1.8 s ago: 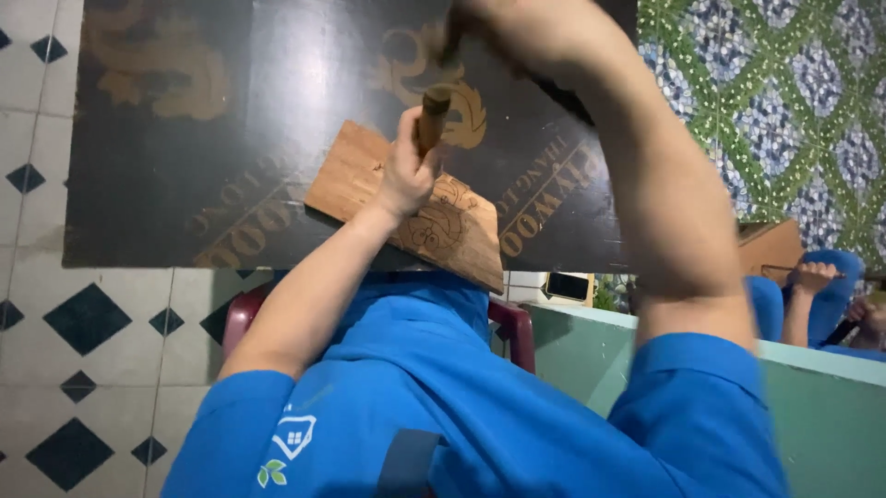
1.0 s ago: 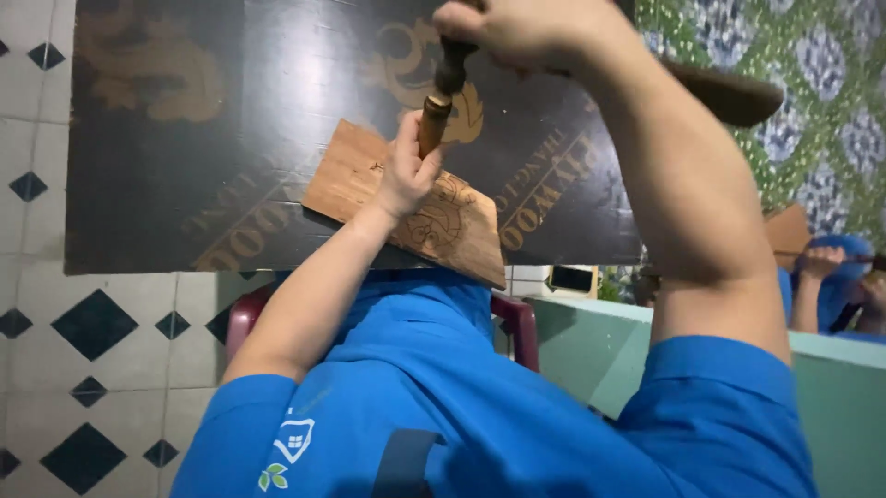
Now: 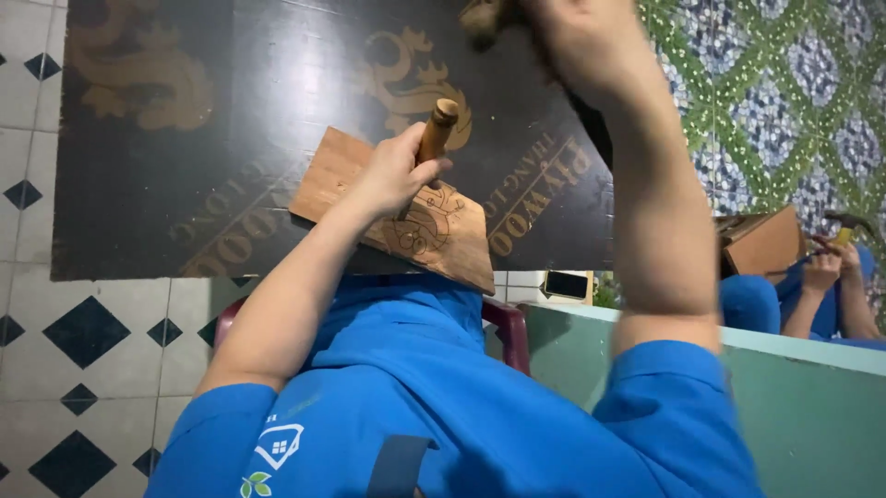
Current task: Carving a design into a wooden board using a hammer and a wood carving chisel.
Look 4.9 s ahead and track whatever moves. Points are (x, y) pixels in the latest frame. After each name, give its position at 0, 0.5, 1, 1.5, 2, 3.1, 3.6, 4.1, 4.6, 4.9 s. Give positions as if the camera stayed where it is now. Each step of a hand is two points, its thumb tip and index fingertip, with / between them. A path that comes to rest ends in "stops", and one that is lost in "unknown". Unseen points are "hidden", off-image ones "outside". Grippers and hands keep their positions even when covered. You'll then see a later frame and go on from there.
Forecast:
claw hammer with dark handle: (570, 90) (579, 107) (571, 192) (571, 198) (569, 195) (530, 104) (545, 74) (559, 104) (553, 192) (551, 188)
wood-handled carving chisel: (428, 155) (422, 151) (368, 139) (388, 142) (386, 142) (412, 150) (415, 151) (396, 149) (374, 135) (380, 137)
left hand: (448, 163)/(434, 156) (443, 152)/(433, 151) (371, 108)/(373, 113) (402, 121)/(401, 116) (398, 121)/(398, 120) (430, 146)/(425, 141) (432, 147)/(427, 139) (411, 134)/(411, 131) (373, 104)/(377, 104) (385, 108)/(387, 108)
right hand: outside/(542, 23) (564, 6)/(551, 64) (573, 122)/(550, 152) (569, 130)/(547, 163) (568, 129)/(546, 160) (451, 19)/(445, 59) (421, 26)/(463, 49) outside/(516, 43) (536, 122)/(518, 154) (536, 120)/(522, 157)

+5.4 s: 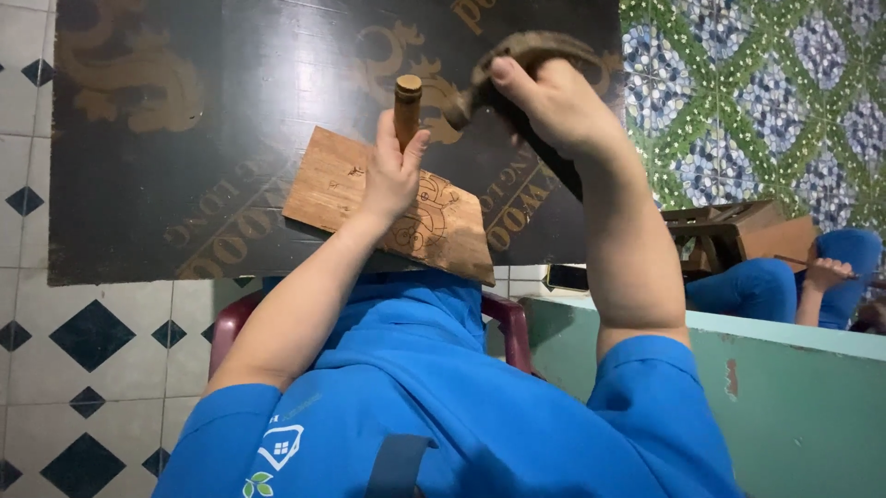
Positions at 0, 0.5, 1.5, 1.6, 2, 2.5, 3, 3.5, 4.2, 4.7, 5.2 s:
claw hammer with dark handle: (530, 127) (531, 129) (518, 115) (516, 109) (534, 54) (557, 109) (548, 131) (532, 123) (547, 56) (563, 147) (565, 247)
wood-handled carving chisel: (407, 141) (395, 139) (397, 141) (398, 141) (402, 148) (385, 138) (388, 136) (398, 134) (408, 147) (405, 141) (405, 138)
left hand: (423, 133)/(415, 123) (411, 131)/(408, 125) (414, 135)/(412, 130) (414, 135)/(412, 129) (412, 144)/(411, 131) (393, 119)/(400, 119) (395, 114)/(400, 115) (408, 121)/(410, 122) (420, 140)/(416, 139) (416, 133)/(418, 129) (413, 117)/(419, 117)
right hand: (492, 65)/(487, 98) (487, 56)/(504, 126) (463, 41)/(477, 94) (452, 26)/(459, 77) (421, 2)/(437, 37) (527, 16)/(520, 65) (517, 58)/(524, 127) (483, 45)/(506, 105) outside/(443, 56) (548, 63)/(536, 112) (562, 187)/(549, 202)

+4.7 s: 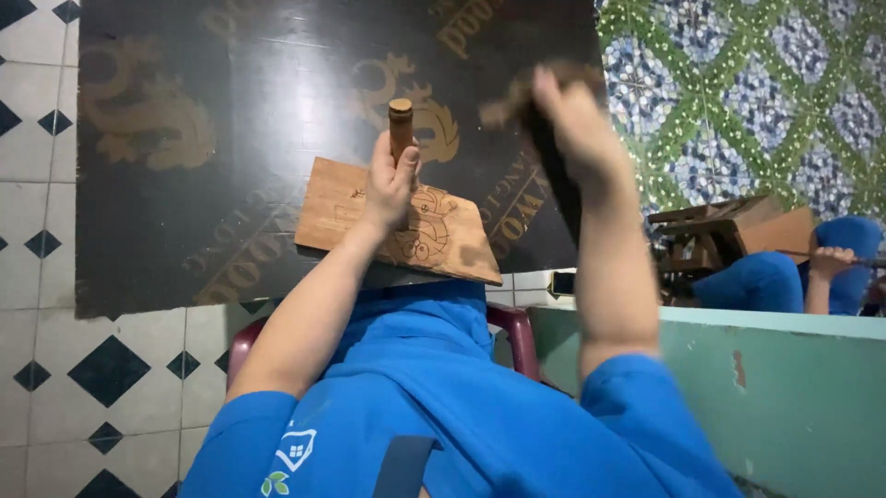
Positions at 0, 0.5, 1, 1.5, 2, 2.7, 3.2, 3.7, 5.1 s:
claw hammer with dark handle: (552, 155) (564, 251) (536, 254) (506, 266) (525, 296) (560, 251) (556, 188) (550, 181) (532, 139)
wood-handled carving chisel: (403, 160) (403, 158) (400, 158) (377, 163) (372, 167) (372, 154) (384, 156) (390, 159) (401, 151)
left hand: (413, 152)/(414, 148) (409, 137)/(414, 137) (410, 140)/(404, 130) (379, 137)/(377, 135) (373, 143)/(369, 140) (376, 131)/(372, 129) (389, 140)/(386, 130) (399, 145)/(397, 139) (411, 145)/(410, 138)
right hand: (531, 79)/(524, 125) (556, 194)/(544, 209) (492, 226)/(504, 221) (476, 283)/(494, 233) (488, 298)/(495, 258) (512, 236)/(528, 209) (525, 156)/(522, 140) (515, 147)/(512, 134) (478, 108)/(482, 106)

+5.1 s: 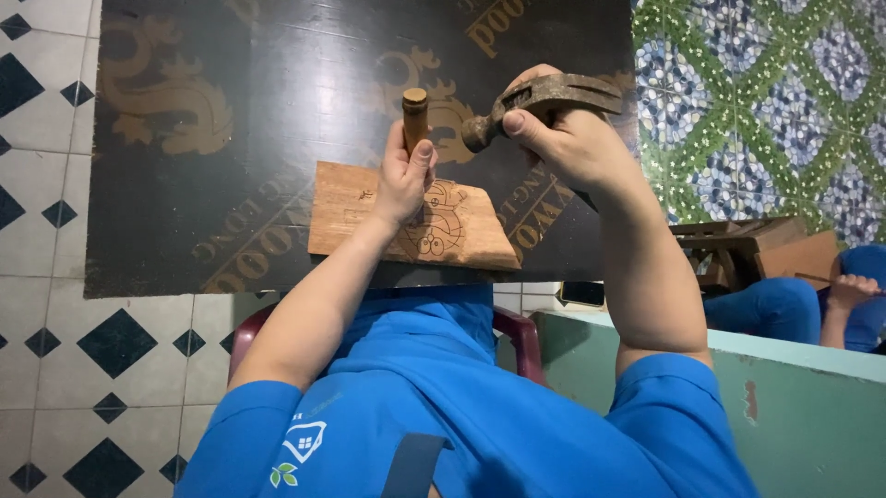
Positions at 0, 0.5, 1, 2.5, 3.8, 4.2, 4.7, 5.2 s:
claw hammer with dark handle: (556, 149) (557, 151) (551, 146) (553, 95) (562, 243) (561, 242) (563, 230) (545, 92)
wood-handled carving chisel: (418, 149) (421, 153) (417, 152) (435, 171) (407, 148) (412, 150) (416, 149) (433, 158)
left hand: (428, 144)/(428, 136) (433, 150)/(432, 142) (428, 148)/(429, 141) (450, 166)/(447, 147) (404, 118)/(414, 122) (414, 124)/(422, 125) (420, 136)/(429, 134) (445, 157)/(447, 141)
right hand: (502, 114)/(506, 110) (499, 117)/(506, 112) (495, 111)/(502, 102) (455, 42)/(471, 91) (553, 193)/(542, 217) (555, 197)/(543, 214) (547, 183)/(536, 194) (436, 33)/(459, 69)

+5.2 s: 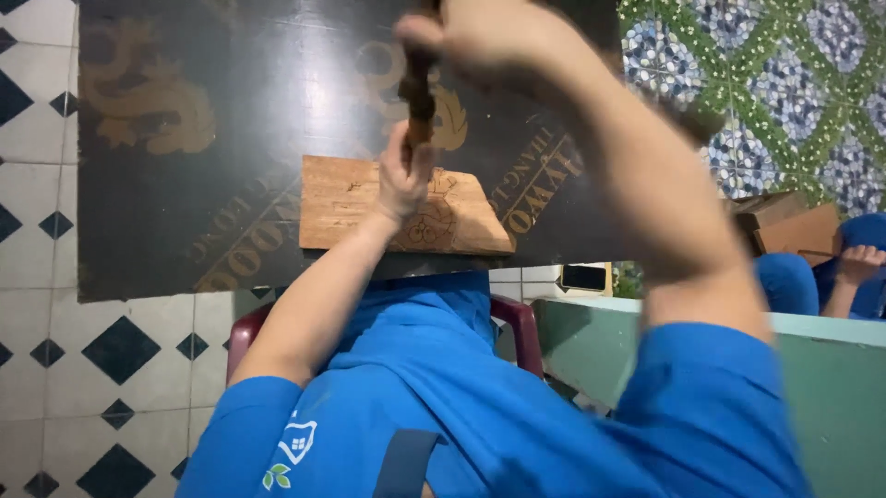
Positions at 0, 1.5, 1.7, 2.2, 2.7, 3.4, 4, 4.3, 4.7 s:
claw hammer with dark handle: (519, 69) (552, 169) (551, 170) (547, 170) (529, 112) (537, 27) (554, 166) (560, 190) (574, 189)
wood-handled carving chisel: (415, 147) (389, 131) (391, 133) (395, 135) (412, 136) (420, 141) (413, 128) (411, 131) (418, 128)
left hand: (426, 144)/(429, 129) (379, 100)/(393, 104) (384, 104)/(396, 107) (394, 111)/(403, 112) (420, 124)/(425, 118) (432, 134)/(433, 120) (421, 97)/(422, 99) (414, 98)/(421, 107) (421, 99)/(430, 104)
right hand: (403, 16)/(431, 53) (532, 116)/(530, 143) (521, 113)/(516, 143) (514, 110)/(515, 147) (478, 45)/(501, 91) (427, 3)/(452, 57) (525, 103)/(526, 143) (540, 127)/(538, 162) (566, 122)/(553, 154)

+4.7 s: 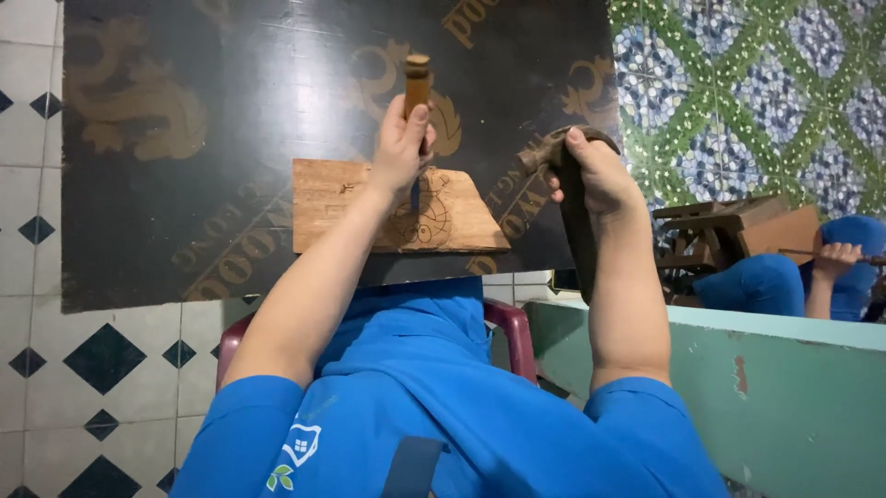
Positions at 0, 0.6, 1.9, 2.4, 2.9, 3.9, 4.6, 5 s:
claw hammer with dark handle: (572, 194) (567, 199) hidden (555, 64) (573, 163) (557, 179) (573, 117) (558, 72)
wood-handled carving chisel: (417, 130) (395, 132) (416, 136) (426, 136) (374, 128) (406, 136) (430, 147) (429, 145)
left hand: (421, 101)/(429, 106) (394, 104)/(401, 106) (433, 124)/(432, 122) (442, 126)/(439, 117) (362, 87)/(380, 94) (409, 115)/(417, 114) (442, 145)/(442, 128) (439, 143)/(438, 125)

